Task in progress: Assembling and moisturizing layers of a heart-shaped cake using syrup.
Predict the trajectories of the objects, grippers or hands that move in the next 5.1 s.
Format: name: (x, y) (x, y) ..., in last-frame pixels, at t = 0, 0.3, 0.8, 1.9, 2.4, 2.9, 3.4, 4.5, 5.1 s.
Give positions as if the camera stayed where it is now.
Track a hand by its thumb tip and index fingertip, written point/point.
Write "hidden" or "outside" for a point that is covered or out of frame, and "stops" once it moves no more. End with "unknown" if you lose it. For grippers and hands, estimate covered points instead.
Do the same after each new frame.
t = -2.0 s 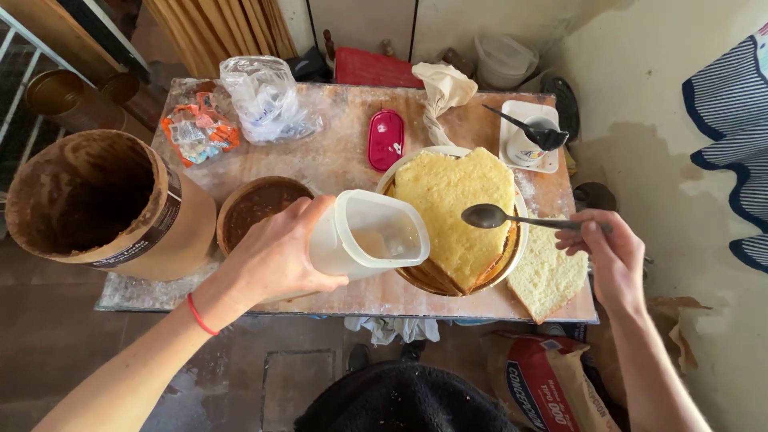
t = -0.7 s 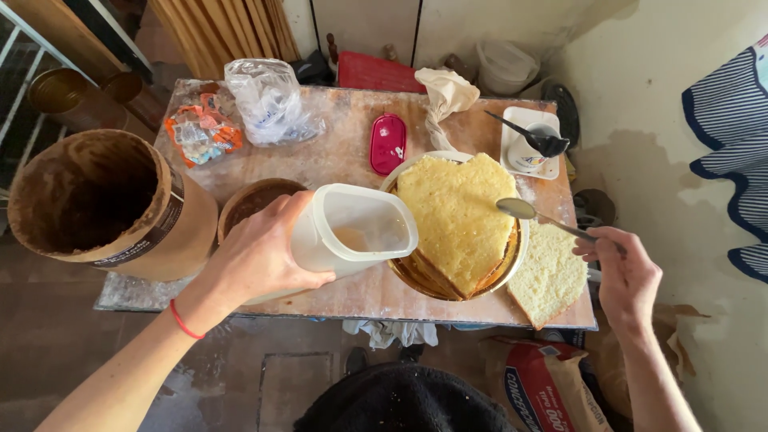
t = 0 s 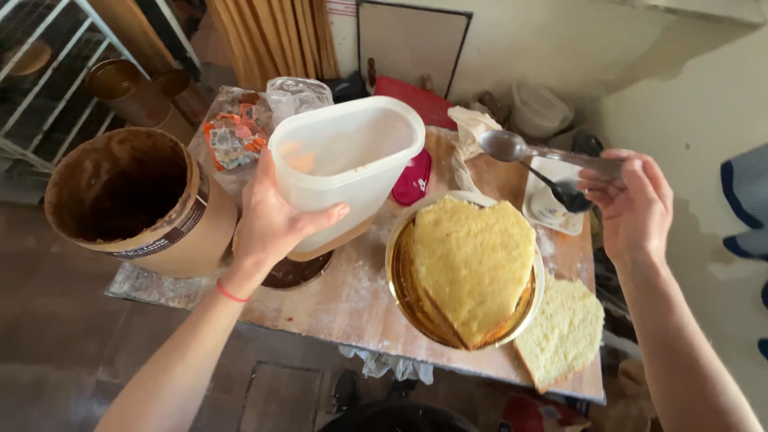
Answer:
translucent plastic syrup container: (341, 172) (348, 129) (369, 113) (367, 130) stops
metal spoon: (540, 152) (472, 147) (433, 186) (423, 181) stops
left hand: (345, 208)/(301, 141) (361, 159)/(312, 120) (377, 142)/(343, 115) (372, 199)/(354, 174) (394, 228)/(399, 218) (389, 264)/(391, 257) (362, 276)/(361, 272) (436, 183)/(462, 209) (441, 188)/(462, 216)
right hand: (633, 161)/(611, 157) (520, 151)/(511, 147) (468, 204)/(459, 199) (582, 229)/(574, 217) (548, 336)/(551, 317) (545, 306)/(545, 285) (593, 279)/(590, 264) (562, 299)/(543, 276) (558, 298)/(540, 281)

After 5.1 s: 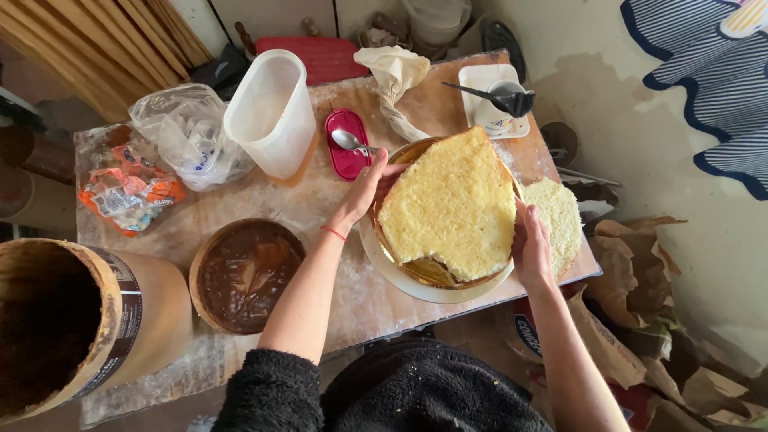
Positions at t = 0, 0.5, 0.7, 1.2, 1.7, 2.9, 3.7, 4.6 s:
heart-shaped cake on gold board and turntable: (449, 209) (449, 210) (449, 211) (450, 210) (451, 209) (445, 218) (445, 218) (441, 226)
left hand: (380, 151)/(411, 166) (382, 153)/(411, 170) (385, 155)/(408, 170) (372, 204)/(384, 192) (371, 211)/(385, 200) (362, 248)/(321, 219) (320, 200)/(299, 185) (390, 288)/(383, 295)
right hand: (531, 207)/(508, 196) (531, 208)/(507, 197) (531, 207)/(509, 196) (522, 263)/(527, 231) (512, 269)/(517, 238) (532, 213)/(538, 186) (538, 274)/(525, 271) (493, 173)/(482, 168)

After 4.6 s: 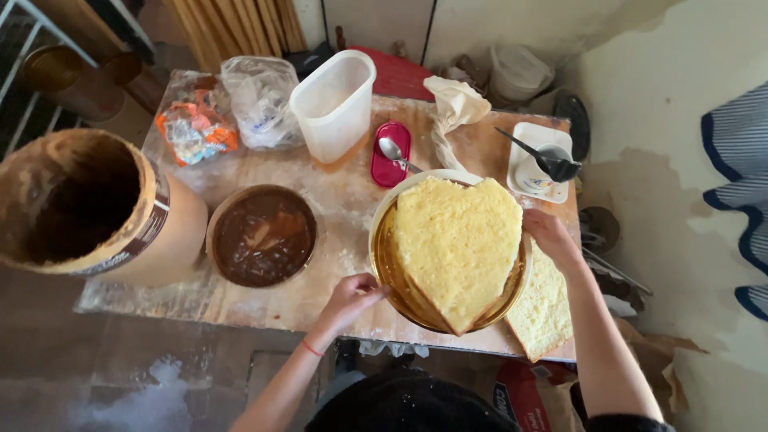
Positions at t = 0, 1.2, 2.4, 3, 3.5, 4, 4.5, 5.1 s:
heart-shaped cake on gold board and turntable: (455, 250) (313, 352) hidden hidden hidden hidden hidden hidden
left hand: (387, 291)/(379, 296) outside/(33, 423) outside outside outside outside outside outside
right hand: (523, 223)/(514, 215) (183, 326)/(163, 325) outside outside outside outside outside outside

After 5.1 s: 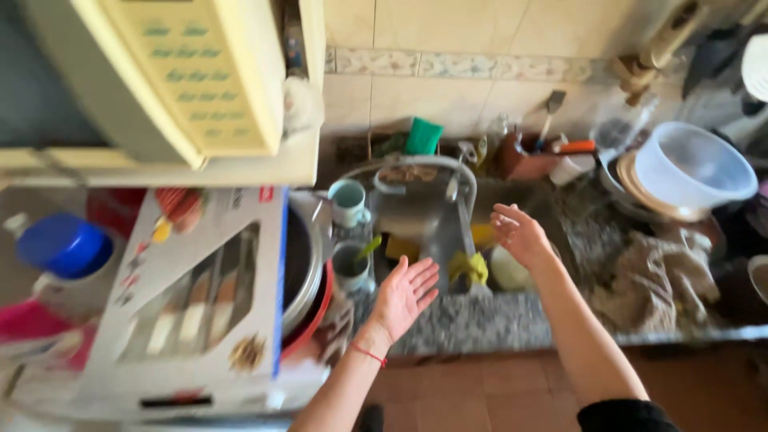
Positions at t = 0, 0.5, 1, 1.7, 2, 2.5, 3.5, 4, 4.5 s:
left hand: (401, 260)/(431, 261) (410, 220)/(431, 222) (410, 217)/(426, 210) (428, 214)/(440, 217) (448, 226)/(445, 217) (412, 218)/(423, 224) (415, 208)/(433, 220) (404, 208)/(419, 212) (429, 211)/(433, 219)
right hand: (510, 206)/(497, 206) (474, 153)/(465, 162) (429, 216)/(420, 211) (435, 228)/(432, 226) (449, 203)/(424, 202) (423, 218)/(419, 211) (426, 219)/(422, 220) (432, 214)/(430, 208) (458, 215)/(446, 218)

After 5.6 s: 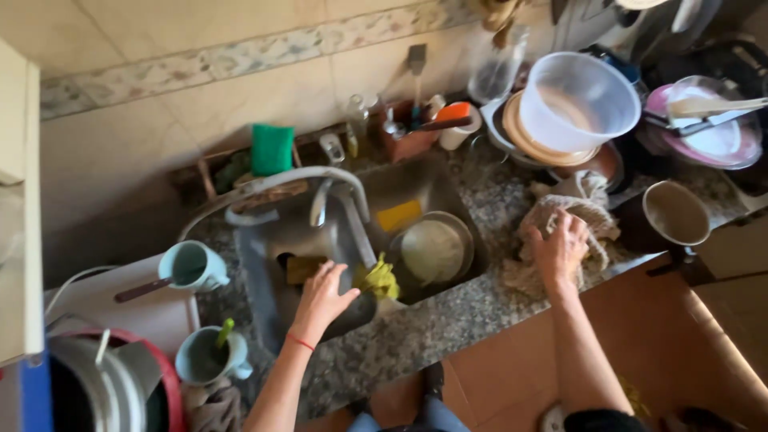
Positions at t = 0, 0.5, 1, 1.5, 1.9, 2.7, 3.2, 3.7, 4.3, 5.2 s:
beige knitted dish towel: (562, 240) (652, 240) (669, 251) (637, 251) (657, 252) (581, 209) (586, 242) (607, 231) (565, 241) outside
orange spatula with white handle: (454, 115) (454, 115) (454, 115) (454, 115) (454, 115) (454, 115) (454, 115) (454, 115) (454, 115) (413, 260)
left hand: (354, 291)/(339, 263) (571, 226)/(570, 223) (587, 207)/(591, 202) (626, 242)/(604, 210) (571, 216)/(578, 207) (618, 217)/(595, 208) (636, 222)/(638, 227) (628, 221)/(622, 222) (542, 261)/(502, 261) outside
right hand: (532, 228)/(557, 211) (732, 201)/(699, 191) (657, 203)/(623, 165) (603, 178)/(630, 157) (633, 186)/(656, 146) (644, 244)/(606, 221) (601, 243)/(575, 239) (586, 242)/(585, 233) (525, 132)/(537, 148) (437, 193)/(439, 193)

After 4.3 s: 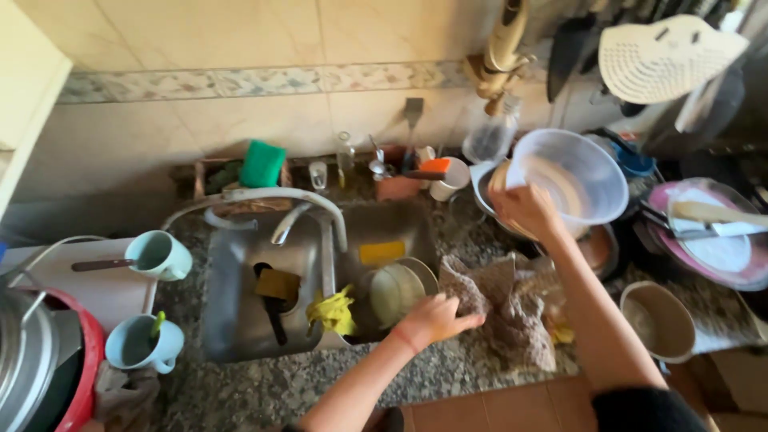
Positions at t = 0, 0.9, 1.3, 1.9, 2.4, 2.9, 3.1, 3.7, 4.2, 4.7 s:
beige knitted dish towel: (504, 306) outside hidden hidden hidden hidden hidden hidden hidden hidden
orange spatula with white handle: (434, 168) (290, 294) outside hidden hidden hidden hidden hidden hidden hidden
left hand: (480, 320)/(448, 312) outside/(164, 409) outside unknown
right hand: (490, 196)/(504, 212) (296, 224)/(302, 225) outside unknown

